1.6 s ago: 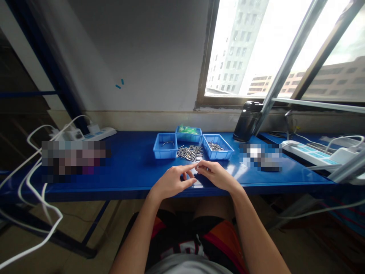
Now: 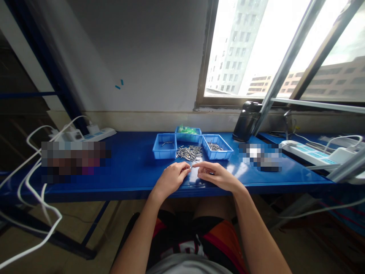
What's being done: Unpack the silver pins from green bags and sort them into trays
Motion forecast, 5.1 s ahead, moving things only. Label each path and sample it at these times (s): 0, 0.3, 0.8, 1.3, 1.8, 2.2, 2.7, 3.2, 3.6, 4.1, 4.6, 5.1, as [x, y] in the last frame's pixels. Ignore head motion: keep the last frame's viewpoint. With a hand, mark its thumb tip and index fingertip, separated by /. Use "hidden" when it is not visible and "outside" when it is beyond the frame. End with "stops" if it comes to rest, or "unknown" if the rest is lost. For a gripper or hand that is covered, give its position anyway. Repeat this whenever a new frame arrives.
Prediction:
left hand: [190, 169]/[192, 172] [190, 169]/[192, 172] [193, 173]/[191, 176] [191, 171]/[190, 175] [195, 175]/[197, 166] [196, 182]/[200, 163] [191, 170]/[194, 171] [189, 171]/[190, 174] [191, 171]/[194, 173] [191, 171]/[194, 173] [192, 174]/[192, 177] [192, 170]/[191, 172]
right hand: [198, 175]/[191, 168] [198, 175]/[191, 168] [197, 173]/[194, 171] [198, 169]/[197, 171] [197, 170]/[196, 174] [197, 170]/[196, 174] [198, 168]/[198, 173] [198, 171]/[195, 172] [199, 168]/[197, 170] [198, 173]/[193, 171] stops

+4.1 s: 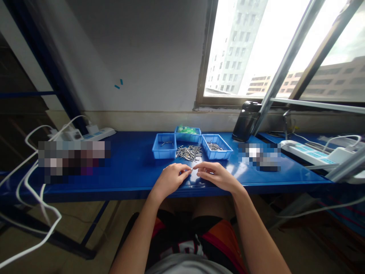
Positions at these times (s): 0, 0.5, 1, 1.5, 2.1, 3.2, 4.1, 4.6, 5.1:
silver pin: [192, 169] [193, 171] [193, 169] [192, 169] [192, 171] [214, 144] hidden hidden hidden
right hand: [197, 173]/[193, 171] [197, 170]/[196, 173] [197, 170]/[195, 172] [197, 170]/[195, 173] [196, 171]/[193, 175] [216, 145]/[215, 146] [191, 159]/[192, 160] stops

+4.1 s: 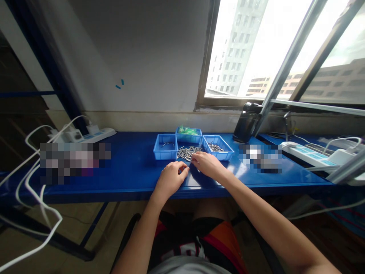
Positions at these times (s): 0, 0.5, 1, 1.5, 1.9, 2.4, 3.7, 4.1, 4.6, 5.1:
silver pin: hidden hidden hidden hidden [187, 155] [189, 168] [193, 169] stops
left hand: [188, 168]/[189, 170] [188, 168]/[189, 171] [187, 167]/[188, 171] [187, 167]/[188, 170] [187, 167]/[188, 170] [186, 166]/[186, 164] [190, 169]/[191, 173] [193, 172]/[195, 172] [192, 175]/[194, 175] [194, 174]/[194, 176]
right hand: [192, 160]/[193, 161] [190, 159]/[191, 161] [191, 158]/[192, 160] [193, 158]/[194, 162] [191, 158]/[192, 159] [195, 173]/[195, 173] stops

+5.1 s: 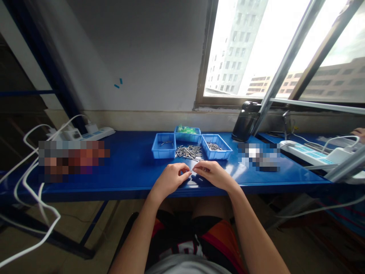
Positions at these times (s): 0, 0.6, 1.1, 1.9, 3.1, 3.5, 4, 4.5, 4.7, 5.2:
left hand: [192, 172]/[192, 174] [189, 167]/[190, 173] [188, 165]/[186, 176] [192, 171]/[193, 171] [194, 173]/[193, 177] [191, 169]/[190, 176] [188, 168]/[189, 172] [187, 164]/[185, 175] [187, 165]/[185, 176] [190, 168]/[191, 173]

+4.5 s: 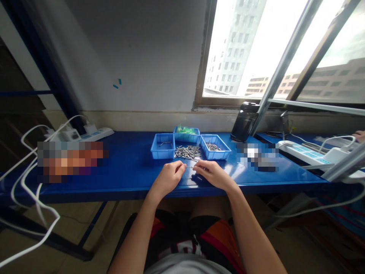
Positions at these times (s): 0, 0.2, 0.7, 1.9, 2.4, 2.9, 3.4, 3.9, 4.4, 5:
silver pin: [190, 167] [190, 167] [191, 168] [190, 168] [191, 168] [189, 169] [211, 145] hidden hidden hidden
left hand: [186, 165]/[184, 175] [186, 165]/[184, 176] [189, 168]/[190, 174] [188, 171]/[190, 174] [190, 174]/[195, 169] [186, 169]/[189, 171] [185, 169]/[186, 172] [182, 166]/[183, 169] stops
right hand: [195, 168]/[195, 173] [196, 166]/[197, 174] [194, 168]/[194, 172] [193, 166]/[191, 167] [194, 169]/[191, 171] [195, 170]/[193, 172] [214, 146]/[212, 147] [202, 149]/[201, 150] [187, 160]/[187, 158] [189, 156]/[190, 159]

